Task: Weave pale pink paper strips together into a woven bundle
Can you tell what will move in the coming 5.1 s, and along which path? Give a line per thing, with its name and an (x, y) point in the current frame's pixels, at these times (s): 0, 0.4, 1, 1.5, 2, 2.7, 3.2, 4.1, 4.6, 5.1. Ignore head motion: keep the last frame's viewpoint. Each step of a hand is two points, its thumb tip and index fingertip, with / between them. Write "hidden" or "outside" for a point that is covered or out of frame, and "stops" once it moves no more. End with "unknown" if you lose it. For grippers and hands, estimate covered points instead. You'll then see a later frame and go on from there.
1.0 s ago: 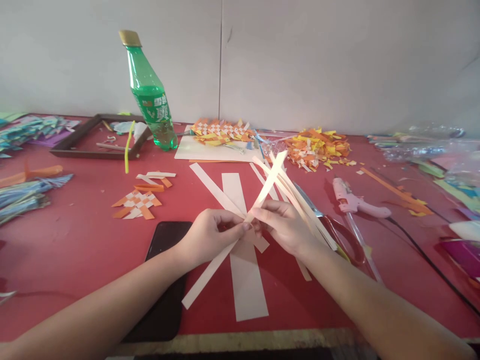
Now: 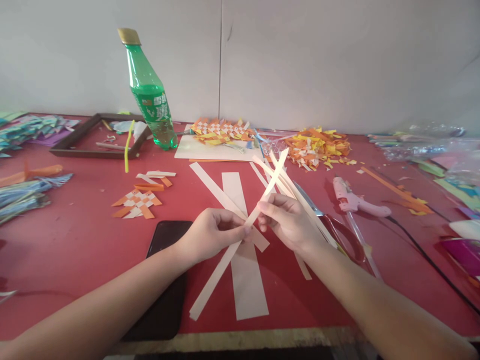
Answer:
pale pink paper strip: (240, 238) (238, 233) (235, 240) (231, 246) (232, 257) (226, 261) (223, 270) (265, 251) (273, 257) (290, 264)
left hand: (252, 228)/(248, 238) (252, 220)/(250, 234) (254, 229)/(249, 241) (254, 221)/(251, 235) (254, 221)/(258, 236) (251, 227)/(252, 247) (254, 226)/(253, 239) (234, 199)/(229, 205) (235, 200)/(227, 206) (245, 211)/(238, 219)
right hand: (258, 204)/(264, 214) (250, 212)/(251, 221) (254, 208)/(264, 219) (255, 204)/(259, 215) (248, 213)/(252, 223) (254, 207)/(262, 215) (250, 215)/(260, 223) (259, 199)/(257, 208) (246, 219)/(252, 225) (245, 218)/(245, 219)

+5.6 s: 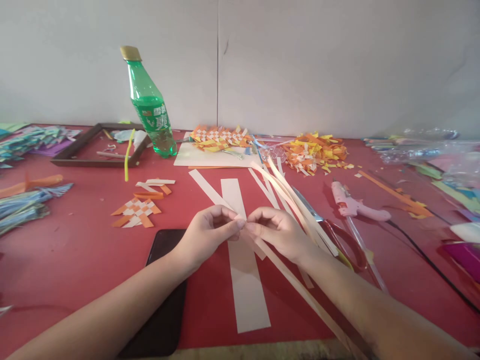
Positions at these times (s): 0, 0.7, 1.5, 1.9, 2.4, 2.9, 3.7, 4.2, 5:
pale pink paper strip: (288, 275) (283, 287) (284, 288) (284, 288) (279, 280) (269, 265) (242, 224) (249, 229) (234, 215)
left hand: (246, 220)/(238, 224) (249, 233)/(247, 241) (248, 231)/(243, 239) (247, 232)/(244, 239) (240, 216)/(235, 224) (235, 204)/(232, 209) (253, 228)/(246, 230) (253, 227)/(245, 229) (211, 189)/(209, 197)

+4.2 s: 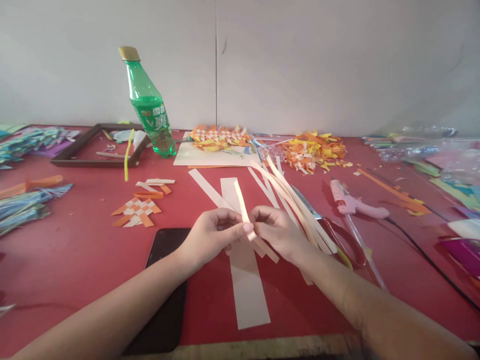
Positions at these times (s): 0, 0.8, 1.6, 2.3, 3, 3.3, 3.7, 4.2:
pale pink paper strip: (248, 227) (233, 214) (268, 242) (267, 240) (261, 276) (263, 273) (264, 272) (264, 276)
left hand: (252, 225)/(245, 227) (211, 188)/(208, 196) (223, 198)/(225, 192) (215, 192)/(212, 181) (244, 227)/(241, 227) (245, 224)/(246, 215) (242, 215)/(241, 223) (251, 227)/(243, 236)
right hand: (247, 226)/(252, 229) (251, 227)/(255, 229) (261, 238)/(272, 252) (260, 238)/(280, 253) (248, 235)/(243, 250) (244, 232)/(250, 242) (244, 226)/(247, 226) (246, 225)/(249, 231)

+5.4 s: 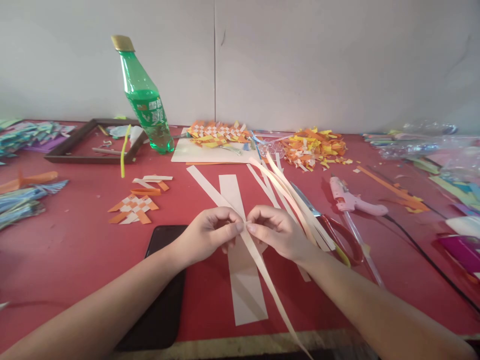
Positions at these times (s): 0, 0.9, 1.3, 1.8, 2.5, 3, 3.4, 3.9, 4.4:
pale pink paper strip: (264, 272) (265, 269) (258, 269) (258, 268) (258, 267) (259, 263) (252, 266) (257, 263) (253, 260)
right hand: (245, 225)/(251, 231) (247, 221)/(253, 229) (248, 219)/(252, 228) (248, 219)/(255, 228) (247, 222)/(253, 231) (249, 216)/(255, 226) stops

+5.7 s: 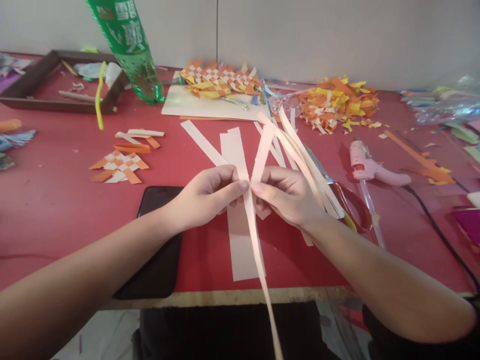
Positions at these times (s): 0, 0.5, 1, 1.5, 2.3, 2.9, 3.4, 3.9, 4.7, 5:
pale pink paper strip: (251, 217) (248, 209) (254, 209) (255, 203) (254, 201) (254, 201) (254, 201) (255, 196) stops
left hand: (250, 181)/(244, 195) (250, 181)/(238, 200) (254, 186)/(246, 198) (251, 180)/(245, 199) (249, 178)/(245, 195) (251, 186)/(242, 200) (254, 189)/(250, 201) (253, 185)/(248, 205) (253, 191)/(251, 203) (254, 187)/(246, 200)
right hand: (250, 184)/(258, 196) (250, 186)/(256, 199) (253, 178)/(256, 192) (252, 181)/(256, 193) (253, 179)/(260, 194) (253, 182)/(263, 197) (254, 181)/(260, 198) (254, 176)/(259, 190) (258, 177)/(263, 194) (254, 184)/(258, 197)

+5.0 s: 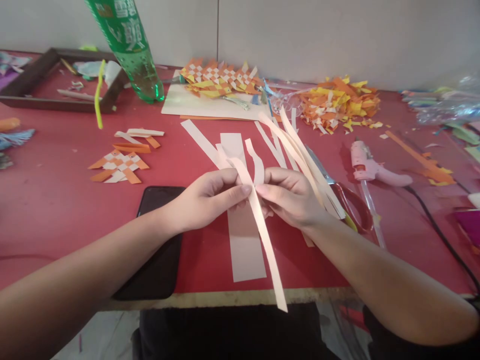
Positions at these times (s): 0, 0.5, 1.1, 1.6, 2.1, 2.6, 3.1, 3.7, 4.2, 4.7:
pale pink paper strip: (253, 196) (253, 194) (251, 191) (251, 186) (249, 185) (249, 184) (246, 181) (244, 178) (243, 176) (241, 175)
left hand: (254, 187)/(247, 201) (255, 188)/(251, 201) (257, 193)/(260, 206) (255, 187)/(254, 206) (253, 184)/(244, 197) (257, 192)/(259, 201) (256, 193)/(253, 208) (256, 187)/(251, 205) (258, 190)/(255, 199) (256, 191)/(256, 203)

